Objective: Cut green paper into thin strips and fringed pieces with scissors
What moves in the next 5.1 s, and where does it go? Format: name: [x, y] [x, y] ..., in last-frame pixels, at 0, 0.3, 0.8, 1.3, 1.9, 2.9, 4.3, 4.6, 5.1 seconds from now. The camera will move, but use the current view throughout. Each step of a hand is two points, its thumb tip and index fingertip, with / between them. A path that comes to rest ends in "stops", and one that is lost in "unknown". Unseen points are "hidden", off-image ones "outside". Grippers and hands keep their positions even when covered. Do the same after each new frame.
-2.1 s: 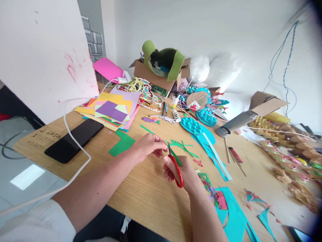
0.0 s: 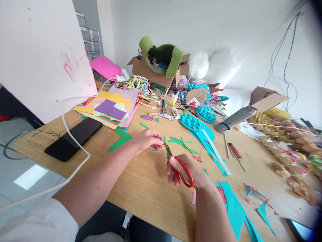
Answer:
right hand: [167, 158]/[169, 176] [167, 158]/[168, 176] [163, 160]/[168, 174] [161, 159]/[167, 172] [160, 154]/[165, 168] stops

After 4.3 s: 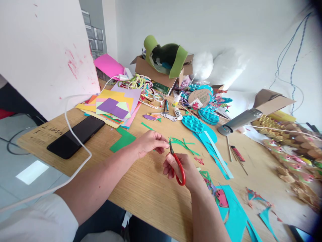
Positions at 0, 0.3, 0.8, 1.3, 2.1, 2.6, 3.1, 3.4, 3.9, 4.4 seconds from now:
red-handled scissors: [176, 163] [176, 163] [176, 163] [176, 163] [176, 164] [176, 164] [176, 164] [176, 164] [181, 161] [194, 156]
small green paper piece: [169, 143] [169, 143] [169, 144] [169, 145] [169, 145] [169, 145] [169, 143] [169, 142] [168, 137] hidden
left hand: [171, 146]/[168, 146] [170, 146]/[168, 146] [170, 146]/[167, 146] [170, 145]/[168, 147] [169, 146]/[167, 147] [170, 145]/[168, 146] [169, 146]/[167, 146] [170, 146]/[168, 146] [169, 141]/[166, 142] [159, 143]/[159, 148]
right hand: [164, 155]/[166, 169] [164, 153]/[165, 169] [164, 154]/[166, 169] [164, 155]/[166, 169] [163, 156]/[167, 171] [162, 157]/[168, 170] [162, 157]/[167, 170] [162, 157]/[167, 170] [167, 152]/[169, 165] [184, 142]/[178, 155]

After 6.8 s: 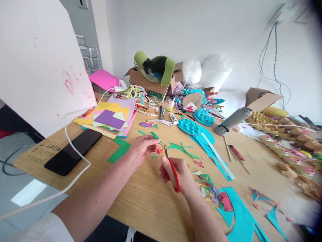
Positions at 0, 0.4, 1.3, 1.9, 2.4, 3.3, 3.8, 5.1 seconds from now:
green paper strip: [154, 135] [157, 139] [156, 141] [158, 144] [158, 144] [159, 142] [161, 142] [164, 142]
left hand: [163, 141]/[156, 142] [165, 145]/[160, 145] [164, 145]/[160, 143] [166, 150]/[162, 146] [167, 150]/[163, 146] [166, 150]/[163, 146] [168, 151]/[164, 152] [168, 152]/[164, 154]

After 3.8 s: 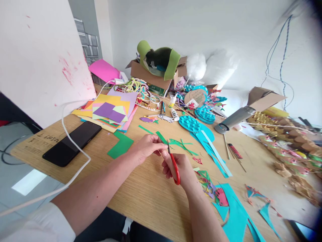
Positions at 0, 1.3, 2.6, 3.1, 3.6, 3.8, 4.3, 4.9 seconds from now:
green paper strip: [162, 138] [165, 137] [167, 138] [170, 138] [170, 138] [170, 138] [172, 142] [174, 144]

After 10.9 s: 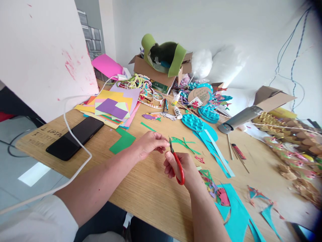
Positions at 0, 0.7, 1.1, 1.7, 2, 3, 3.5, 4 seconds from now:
red-handled scissors: [176, 162] [176, 162] [176, 162] [176, 162] [176, 162] [192, 154] [209, 154] [215, 155]
left hand: [172, 145]/[168, 145] [171, 145]/[168, 144] [170, 144]/[168, 144] [169, 143]/[167, 143] [169, 143]/[167, 143] [154, 142]/[151, 146] [172, 153]/[172, 151] [178, 153]/[179, 156]
right hand: [161, 153]/[166, 167] [161, 154]/[166, 168] [161, 153]/[167, 169] [160, 154]/[167, 169] [160, 155]/[167, 169] [180, 142]/[178, 155] [199, 140]/[192, 149] [211, 141]/[201, 148]

